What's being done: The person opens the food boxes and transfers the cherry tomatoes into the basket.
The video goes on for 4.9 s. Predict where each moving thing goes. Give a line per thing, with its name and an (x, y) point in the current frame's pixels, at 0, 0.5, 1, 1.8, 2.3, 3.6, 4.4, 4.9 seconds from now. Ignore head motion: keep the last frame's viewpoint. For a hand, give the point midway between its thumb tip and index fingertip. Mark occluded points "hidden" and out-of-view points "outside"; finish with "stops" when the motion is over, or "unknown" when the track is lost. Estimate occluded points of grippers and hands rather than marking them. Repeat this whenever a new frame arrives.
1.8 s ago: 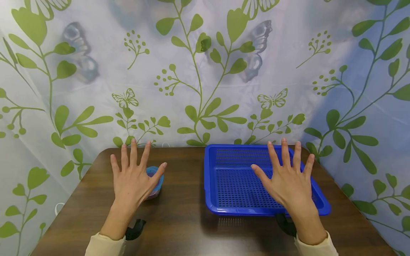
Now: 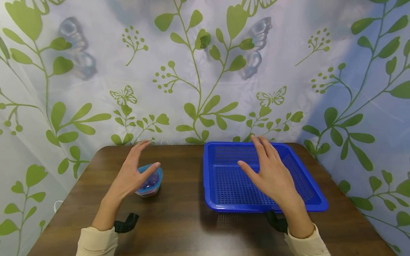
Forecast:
left hand: (157, 153) (153, 157) (147, 158) (143, 164) (141, 168) (142, 177) (144, 179) (145, 180)
right hand: (250, 150) (243, 149) (232, 150) (202, 152) (189, 157) (157, 176) (153, 181) (151, 183)

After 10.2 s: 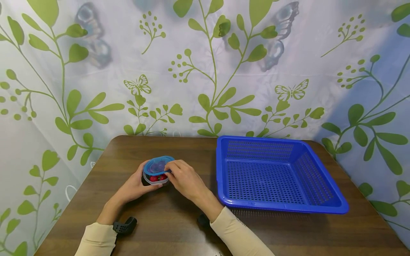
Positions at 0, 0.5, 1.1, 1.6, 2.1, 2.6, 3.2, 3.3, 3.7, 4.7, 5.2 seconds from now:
blue plastic lid: (158, 166) (159, 165) (159, 165) (159, 167) (156, 171) (151, 179) (148, 194) (148, 196) (149, 206) (154, 217) (155, 219)
right hand: (168, 173) (168, 172) (168, 173) (168, 175) (166, 178) (163, 188) (160, 202) (162, 204) (161, 213) (167, 228) (168, 231)

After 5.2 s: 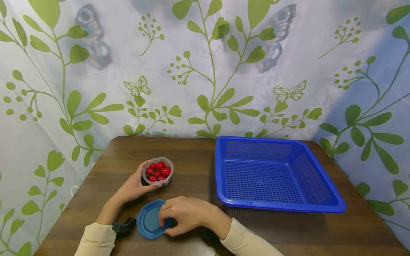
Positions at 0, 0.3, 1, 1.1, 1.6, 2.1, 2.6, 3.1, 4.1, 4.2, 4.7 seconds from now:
right hand: (167, 230) (166, 230) (158, 216) (157, 211) (158, 194) (164, 180) (167, 172) (166, 170) (165, 171) stops

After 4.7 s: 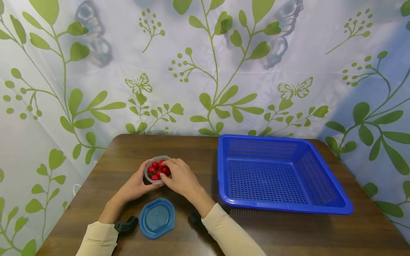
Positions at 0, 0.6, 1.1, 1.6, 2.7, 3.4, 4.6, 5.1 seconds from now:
red cherry tomato: (161, 164) (161, 164) (161, 164) (160, 164) (159, 166) (160, 165) (168, 161) (179, 158)
right hand: (163, 170) (163, 168) (163, 167) (162, 165) (160, 164) (161, 166) (167, 161) (179, 158)

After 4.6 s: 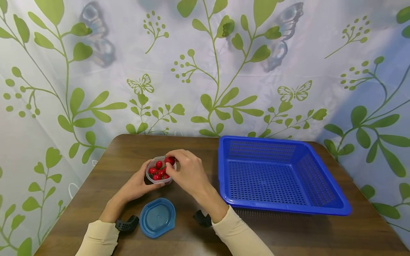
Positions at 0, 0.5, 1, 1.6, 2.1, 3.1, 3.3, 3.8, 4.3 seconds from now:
red cherry tomato: (170, 161) (181, 158) (190, 155) (200, 154) (204, 156) (220, 154) (223, 155) (231, 156) (235, 159)
right hand: (169, 161) (181, 157) (190, 155) (201, 153) (205, 156) (222, 155) (225, 155) (232, 157) (239, 159)

